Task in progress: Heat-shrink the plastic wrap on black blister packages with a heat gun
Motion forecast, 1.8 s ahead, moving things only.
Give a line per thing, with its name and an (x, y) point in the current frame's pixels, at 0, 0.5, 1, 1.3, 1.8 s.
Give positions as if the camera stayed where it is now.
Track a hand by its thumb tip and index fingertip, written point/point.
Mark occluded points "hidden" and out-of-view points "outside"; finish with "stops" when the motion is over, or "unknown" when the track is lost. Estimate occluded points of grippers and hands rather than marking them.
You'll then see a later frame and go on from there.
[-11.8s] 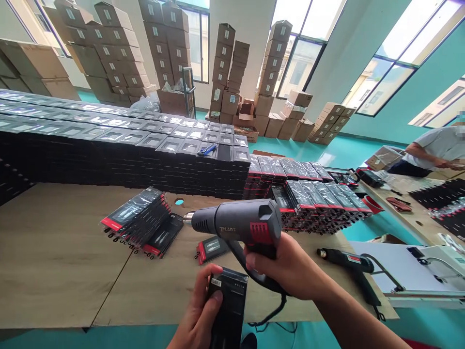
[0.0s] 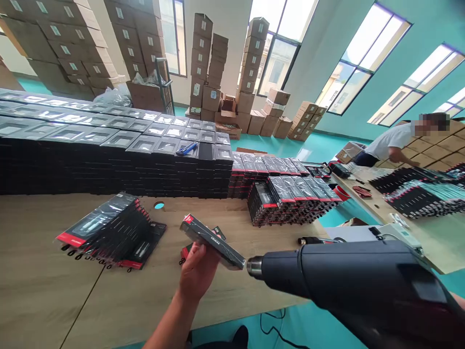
black heat gun with red rear vents: hidden hidden hidden (294, 258) (295, 243)
black and red plastic-wrapped cable package: (212, 242) (208, 242) (217, 269) (220, 273) (216, 281)
left hand: (202, 245)/(204, 229) (199, 247)/(201, 233) (187, 250)/(220, 241) (191, 250)/(224, 247) (186, 254)/(224, 252)

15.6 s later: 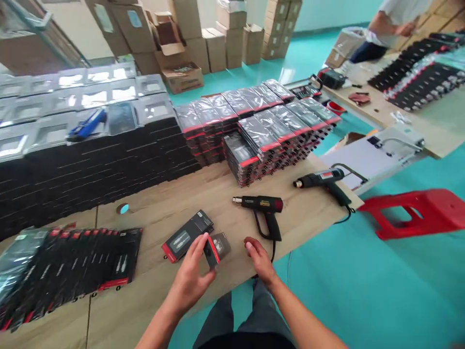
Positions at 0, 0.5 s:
black and red plastic-wrapped cable package: (216, 249) (225, 255)
right hand: (244, 244)/(243, 240) (254, 259)/(251, 256)

